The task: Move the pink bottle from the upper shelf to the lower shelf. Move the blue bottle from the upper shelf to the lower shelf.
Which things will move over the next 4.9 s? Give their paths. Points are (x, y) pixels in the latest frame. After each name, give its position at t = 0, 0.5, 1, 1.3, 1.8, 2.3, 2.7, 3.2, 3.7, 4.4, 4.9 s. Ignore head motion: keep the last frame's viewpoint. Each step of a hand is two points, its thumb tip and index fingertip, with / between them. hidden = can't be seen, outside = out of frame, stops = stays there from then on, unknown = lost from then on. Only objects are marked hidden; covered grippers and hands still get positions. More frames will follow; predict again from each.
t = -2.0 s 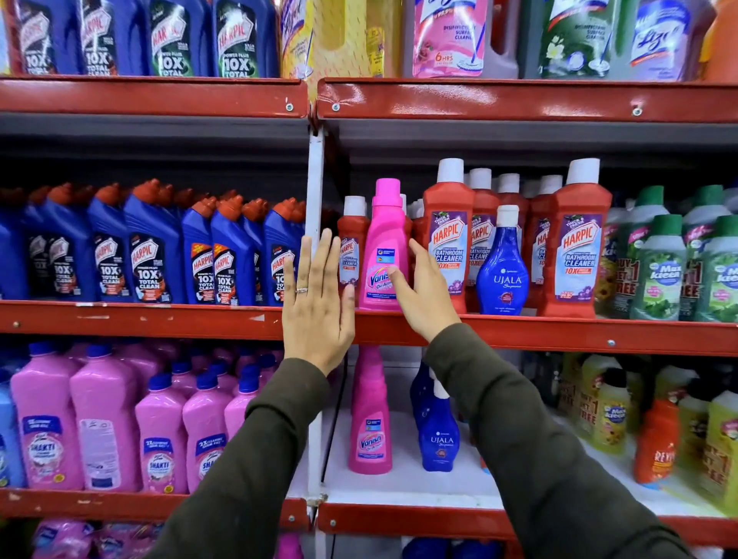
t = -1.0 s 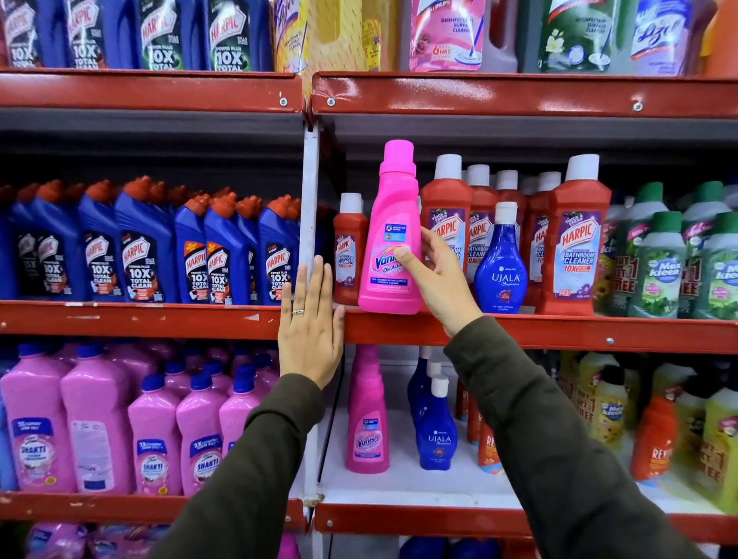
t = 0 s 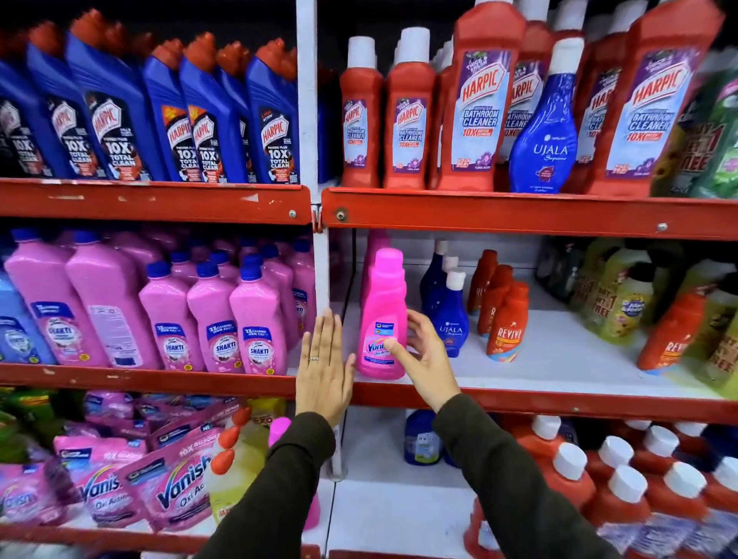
blue Ujala bottle: (547, 133) (547, 133) (547, 133) (547, 133) (547, 133) (545, 137) (566, 109) (514, 201) (470, 327) (456, 341) (474, 328)
left hand: (345, 349)/(329, 314) (346, 351)/(326, 317) (349, 353)/(327, 316) (389, 309)/(370, 265) (445, 207)/(430, 155) (445, 203)/(433, 153) (445, 205)/(433, 155) (429, 245)/(419, 192) (403, 351)/(387, 309) (402, 365)/(388, 324) (441, 367)/(426, 325)
right hand: (386, 341)/(398, 312) (383, 346)/(396, 321) (398, 349)/(414, 318) (438, 314)/(462, 272) (531, 190)/(562, 145) (549, 148)/(564, 116) (573, 114)/(592, 82) (520, 211)/(533, 174) (473, 336)/(483, 306) (455, 351)/(466, 322) (469, 346)/(482, 315)

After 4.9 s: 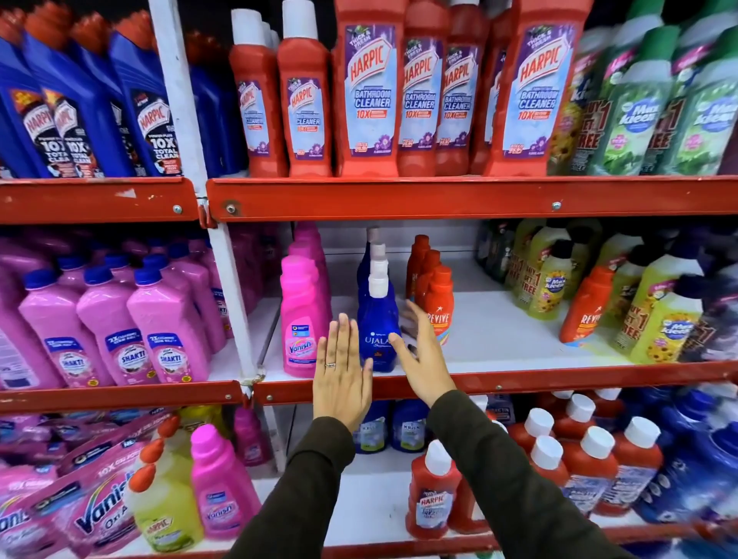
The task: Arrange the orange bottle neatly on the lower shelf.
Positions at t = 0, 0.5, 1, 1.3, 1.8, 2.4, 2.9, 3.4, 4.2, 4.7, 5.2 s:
orange Revive bottle: (586, 307) (586, 307) (584, 303) (542, 301) (452, 322) (447, 326) stops
left hand: (364, 358)/(343, 317) (400, 348)/(384, 309) (403, 345)/(385, 310) (401, 349)/(385, 310) (401, 349)/(385, 310) (443, 362)/(433, 318) (433, 325)/(431, 328) (443, 328)/(423, 313) (357, 328)/(372, 329) (361, 332)/(354, 319) (282, 331)/(287, 326)
right hand: (391, 334)/(403, 302) (547, 306)/(579, 290) (571, 297)/(594, 294) (531, 292)/(557, 286) (437, 315)/(465, 302) (456, 313)/(460, 306) (478, 322)/(456, 323) (478, 322)/(464, 316) (411, 333)/(394, 330) (407, 335)/(402, 324) (331, 344)/(331, 335)

